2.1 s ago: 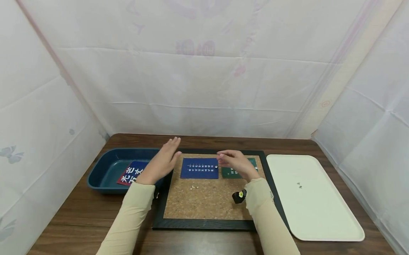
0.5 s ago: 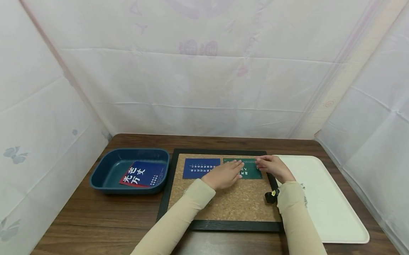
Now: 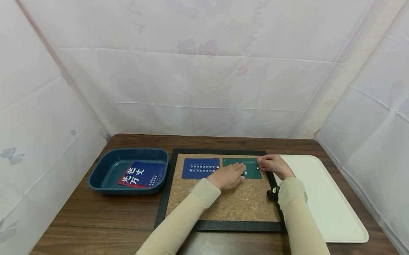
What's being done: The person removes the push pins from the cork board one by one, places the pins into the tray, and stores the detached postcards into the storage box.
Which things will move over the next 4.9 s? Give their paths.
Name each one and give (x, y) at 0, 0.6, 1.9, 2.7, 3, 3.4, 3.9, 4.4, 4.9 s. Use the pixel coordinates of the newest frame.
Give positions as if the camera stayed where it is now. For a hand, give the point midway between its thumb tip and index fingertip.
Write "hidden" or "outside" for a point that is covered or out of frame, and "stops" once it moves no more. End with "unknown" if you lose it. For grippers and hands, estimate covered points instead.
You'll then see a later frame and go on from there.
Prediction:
right hand: (254, 160) (255, 165) (253, 169) stops

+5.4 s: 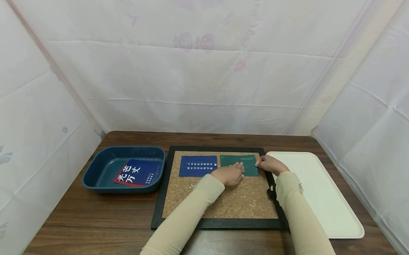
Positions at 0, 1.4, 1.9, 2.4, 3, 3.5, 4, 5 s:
small silver push pin: (256, 165) (257, 166) (259, 165) (263, 165) (271, 166) (278, 168) (285, 172) (296, 178)
right hand: (253, 166) (253, 167) (255, 167) (261, 165) (269, 167) (275, 169) (283, 173) (295, 178)

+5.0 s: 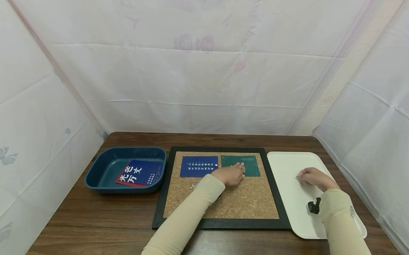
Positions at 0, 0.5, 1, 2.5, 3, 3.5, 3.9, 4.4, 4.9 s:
right hand: (296, 178) (298, 180) (298, 180) (297, 174) (290, 168) (282, 163) (271, 161) (262, 160) (258, 160)

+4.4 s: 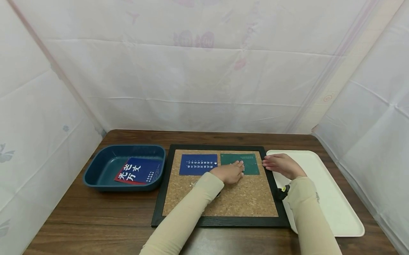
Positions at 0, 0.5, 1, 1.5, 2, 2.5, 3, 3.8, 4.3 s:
right hand: (261, 158) (257, 159) (256, 159) (256, 159) (255, 158) (254, 158) (251, 161) (251, 167) unknown

